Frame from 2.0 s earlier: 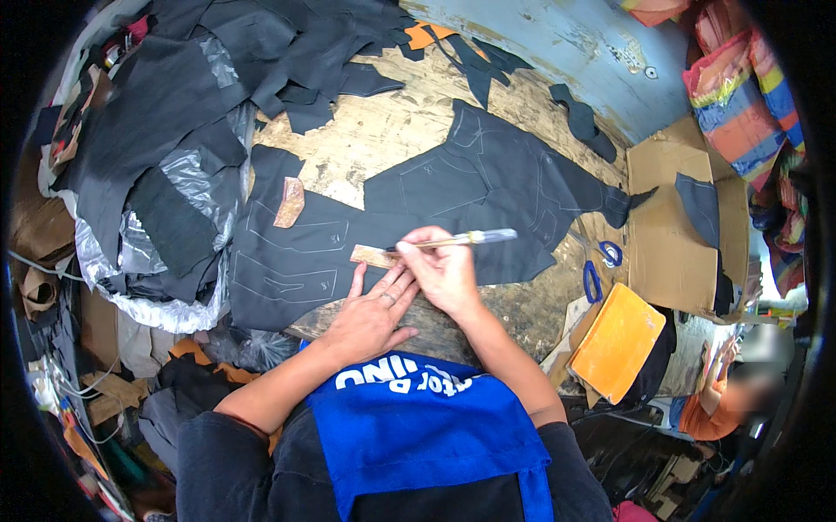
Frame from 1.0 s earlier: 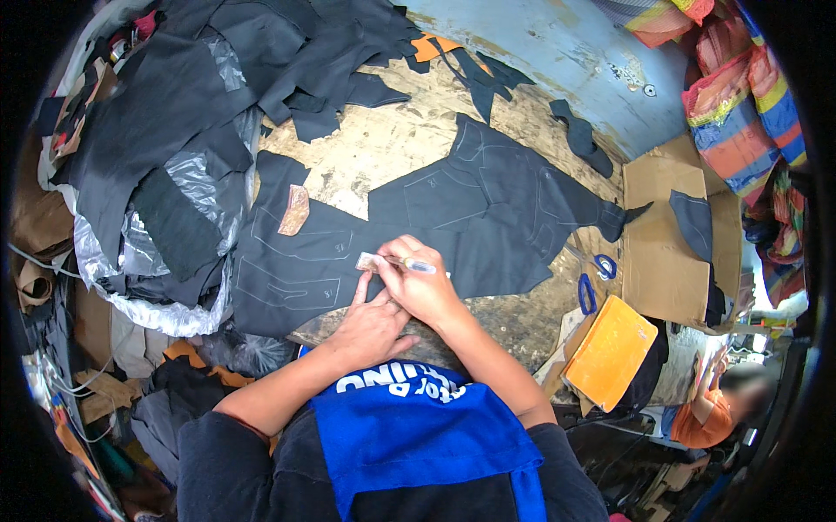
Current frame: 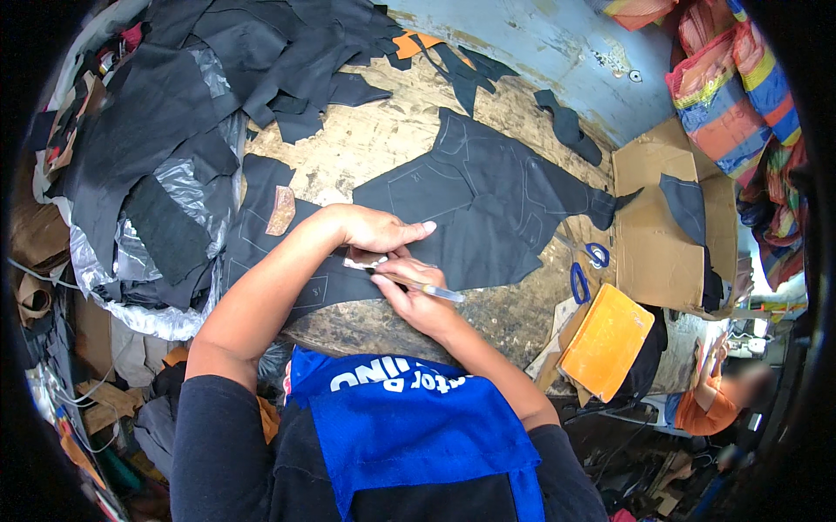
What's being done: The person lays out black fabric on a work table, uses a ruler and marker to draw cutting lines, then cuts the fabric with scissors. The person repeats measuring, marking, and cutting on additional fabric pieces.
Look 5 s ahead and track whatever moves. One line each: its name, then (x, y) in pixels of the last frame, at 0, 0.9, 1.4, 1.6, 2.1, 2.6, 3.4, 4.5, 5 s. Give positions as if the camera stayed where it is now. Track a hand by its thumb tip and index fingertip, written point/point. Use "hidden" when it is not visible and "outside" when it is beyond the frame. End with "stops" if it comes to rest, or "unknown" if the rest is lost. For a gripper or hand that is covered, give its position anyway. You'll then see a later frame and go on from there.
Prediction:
marking pen with clear cap: (418, 286) (492, 279) (466, 286) (469, 283) (462, 287) (467, 289) (482, 337) (548, 311) (490, 301)
long rectangular ruler template: (372, 260) (390, 266) (374, 290) (375, 290) (374, 290) (375, 291) (424, 313) (520, 244) (479, 244)
black fabric with rectangular outlines: (334, 277) (334, 277) (334, 277) (334, 277) (334, 277) (334, 277) (334, 277) (317, 248) (299, 241)
left hand: (430, 236)/(407, 251) (414, 317)/(412, 270) (394, 356)/(392, 311) (393, 353)/(391, 311) (393, 356)/(391, 313) (391, 351)/(390, 312) (408, 318)/(411, 311) (289, 209)/(259, 203) (284, 208)/(268, 176)
right hand: (376, 279)/(379, 269) (445, 268)/(446, 270) (428, 272)/(432, 271) (428, 272)/(430, 271) (425, 273)/(427, 272) (429, 274)/(432, 272) (442, 314)/(449, 299) (520, 270)/(536, 266) (482, 271)/(494, 268)

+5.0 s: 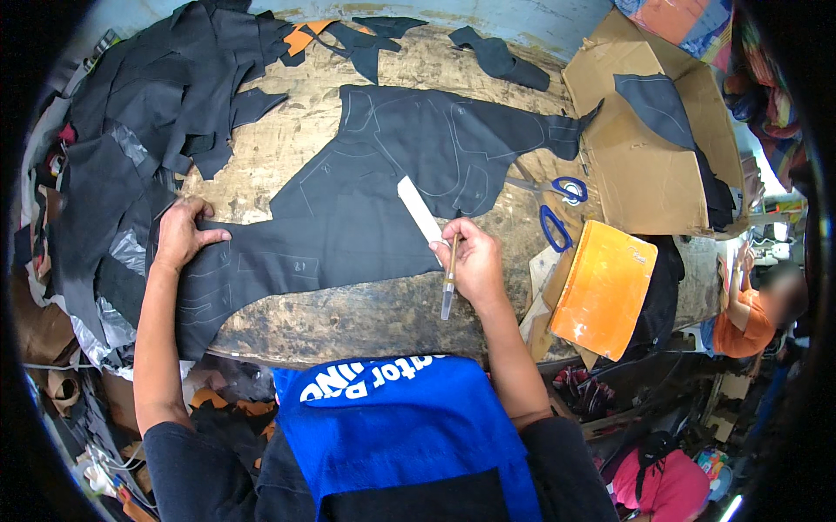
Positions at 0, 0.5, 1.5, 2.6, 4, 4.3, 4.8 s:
marking pen with clear cap: (451, 274) (467, 267) (459, 265) (406, 211) (492, 221) (478, 223) (417, 238)
long rectangular ruler template: (422, 215) (447, 204) (392, 238) (364, 229) (395, 231) stops
left hand: (226, 240)/(205, 216) (367, 341)/(365, 294) (418, 318)/(417, 261) (429, 312)/(419, 262) (421, 307)/(422, 252) (440, 224)/(425, 225) (437, 181)/(416, 202)
right hand: (434, 244)/(445, 237) (464, 232)/(472, 226) (456, 237)/(465, 230) (362, 230)/(368, 228) (451, 216)/(453, 221) (425, 232)/(428, 234) (379, 238)/(384, 235)

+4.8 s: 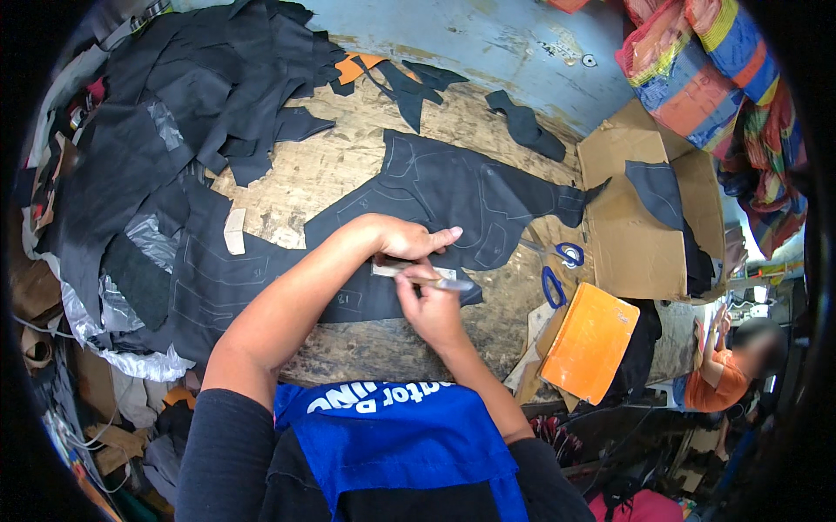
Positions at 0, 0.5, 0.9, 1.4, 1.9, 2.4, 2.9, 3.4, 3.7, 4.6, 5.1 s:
marking pen with clear cap: (436, 282) (456, 279) (471, 261) (432, 263) (494, 284) (506, 282) (488, 286) (508, 297) (443, 385) (452, 376) (467, 309)
long rectangular ruler template: (413, 271) (406, 272) (400, 268) (388, 267) (401, 269) (415, 271) (403, 307) (391, 344) (389, 350) (416, 362) (422, 362)
small curved pattern template: (235, 231) (235, 231) (235, 231) (235, 231) (235, 231) (235, 231) (235, 231) (235, 231) (235, 231) (249, 245) (330, 356)
left hand: (464, 235)/(434, 247) (462, 240)/(429, 258) (441, 338)/(432, 283) (441, 345)/(435, 294) unknown
right hand: (402, 276)/(407, 274) (428, 279)/(430, 279) (428, 260)/(428, 258) (406, 261)/(411, 257) (463, 274)/(466, 274) (467, 279)/(469, 278) (453, 276)/(453, 278) (475, 283)/(473, 279) (417, 350)/(420, 334) (437, 363)/(442, 349) (456, 290)/(476, 274)

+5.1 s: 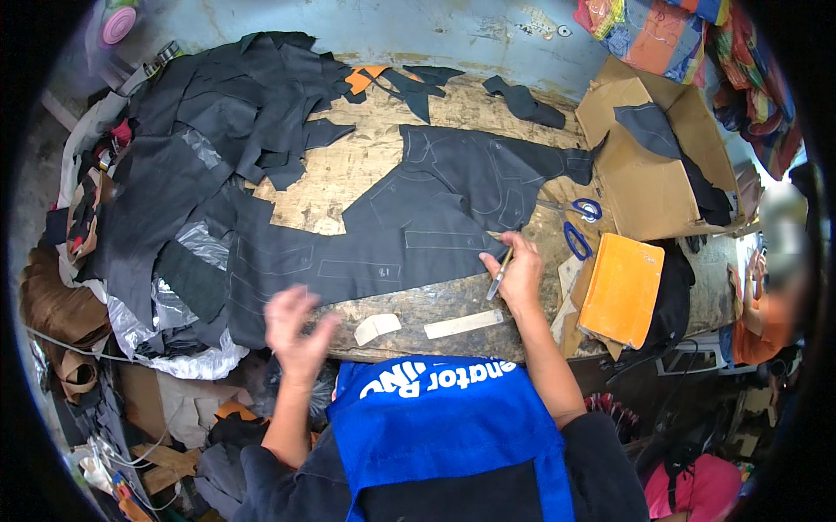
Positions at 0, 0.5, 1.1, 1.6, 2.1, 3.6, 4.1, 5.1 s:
marking pen with clear cap: (500, 273) (539, 264) (558, 281) (541, 296) (511, 303) (626, 219) (613, 239) (547, 195)
long rectangular ruler template: (464, 324) (464, 324) (464, 324) (464, 324) (464, 324) (581, 172) (578, 185) (501, 178)
black fabric with rectangular outlines: (327, 266) (359, 264) (365, 272) (360, 253) (345, 246) (432, 223) stops
black fabric with curved outlines: (486, 170) (486, 170) (486, 170) (486, 170) (486, 170) (491, 170) (494, 163) (367, 205)
left hand: (327, 316)/(308, 299) (266, 287)/(251, 278) (258, 281)/(255, 267) (243, 255)/(239, 241) (233, 244)/(230, 232) (452, 169)/(405, 133) (439, 132)/(430, 126) (293, 189)/(285, 165)
right hand: (486, 257)/(502, 239) (521, 249)/(532, 241) (533, 267)/(540, 258) (517, 286)/(525, 277) (492, 293)/(500, 283) (601, 192)/(612, 185) (591, 208)/(604, 201) (525, 181)/(527, 172)

